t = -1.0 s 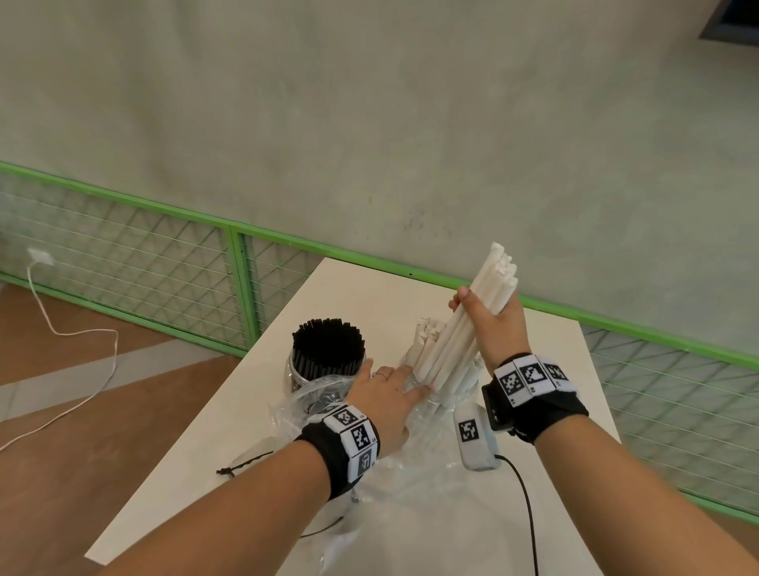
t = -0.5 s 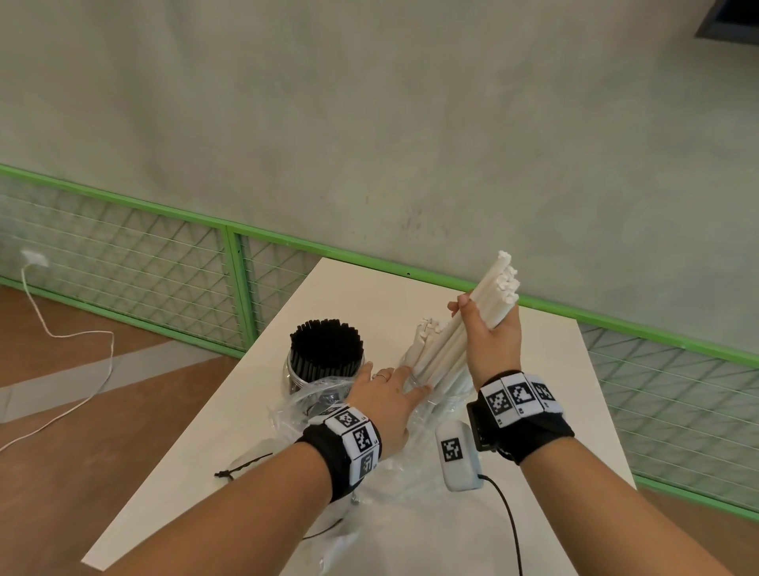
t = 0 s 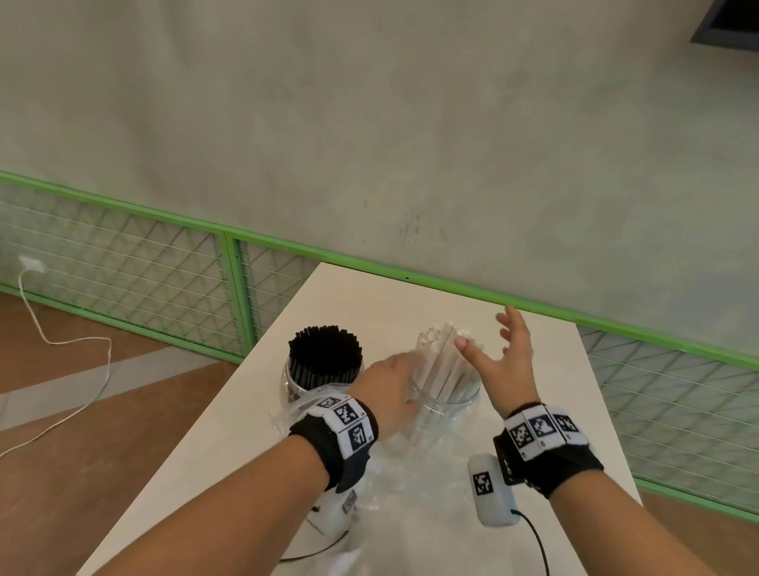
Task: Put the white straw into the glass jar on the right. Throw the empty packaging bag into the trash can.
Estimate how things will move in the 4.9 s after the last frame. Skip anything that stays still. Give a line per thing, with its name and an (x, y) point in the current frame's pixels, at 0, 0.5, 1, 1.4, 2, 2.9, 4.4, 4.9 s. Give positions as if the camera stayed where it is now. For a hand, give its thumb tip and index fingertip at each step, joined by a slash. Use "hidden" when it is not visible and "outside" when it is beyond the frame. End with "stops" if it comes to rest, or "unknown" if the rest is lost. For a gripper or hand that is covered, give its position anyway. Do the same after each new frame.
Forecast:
bundle of white paper-wrapped straws: (448, 371) (448, 357) (444, 367) (457, 412) stops
clear plastic packaging bag: (397, 485) (397, 485) (397, 485) (397, 485) (384, 503) (433, 488) (399, 508) (416, 484)
left hand: (416, 398)/(420, 349) (424, 373)/(419, 334) (419, 386)/(415, 329) (407, 445)/(393, 363) (343, 427)/(351, 418) (452, 502)/(401, 382) (389, 425)/(356, 384) (381, 419)/(349, 386)
right hand: (455, 340)/(503, 306) (434, 378)/(463, 337) (433, 355)/(462, 312) (407, 370)/(428, 323) (417, 506)/(421, 399) (417, 433)/(392, 435) (430, 452)/(386, 423) (405, 557)/(435, 397)

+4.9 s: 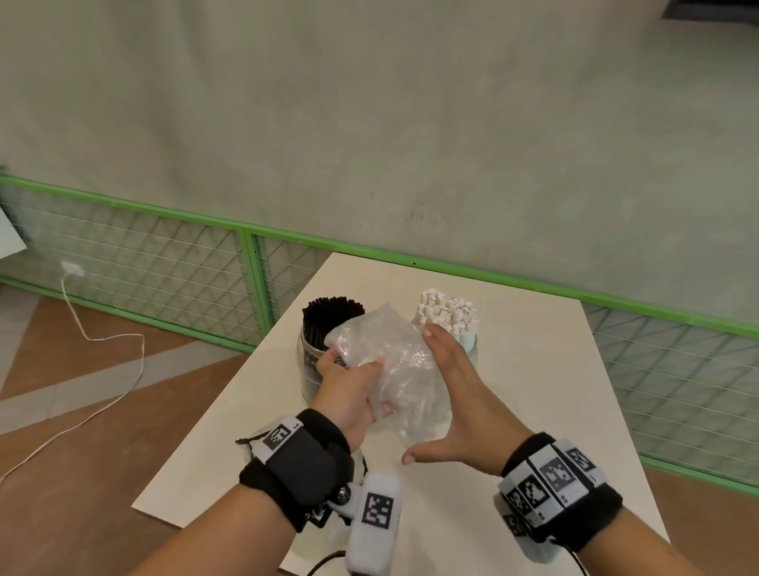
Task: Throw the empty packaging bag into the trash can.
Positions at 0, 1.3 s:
clear plastic packaging bag: (396, 371) (247, 431)
left hand: (381, 362)/(354, 338) (299, 392)/(293, 364)
right hand: (400, 460)/(422, 330) (312, 387)/(315, 377)

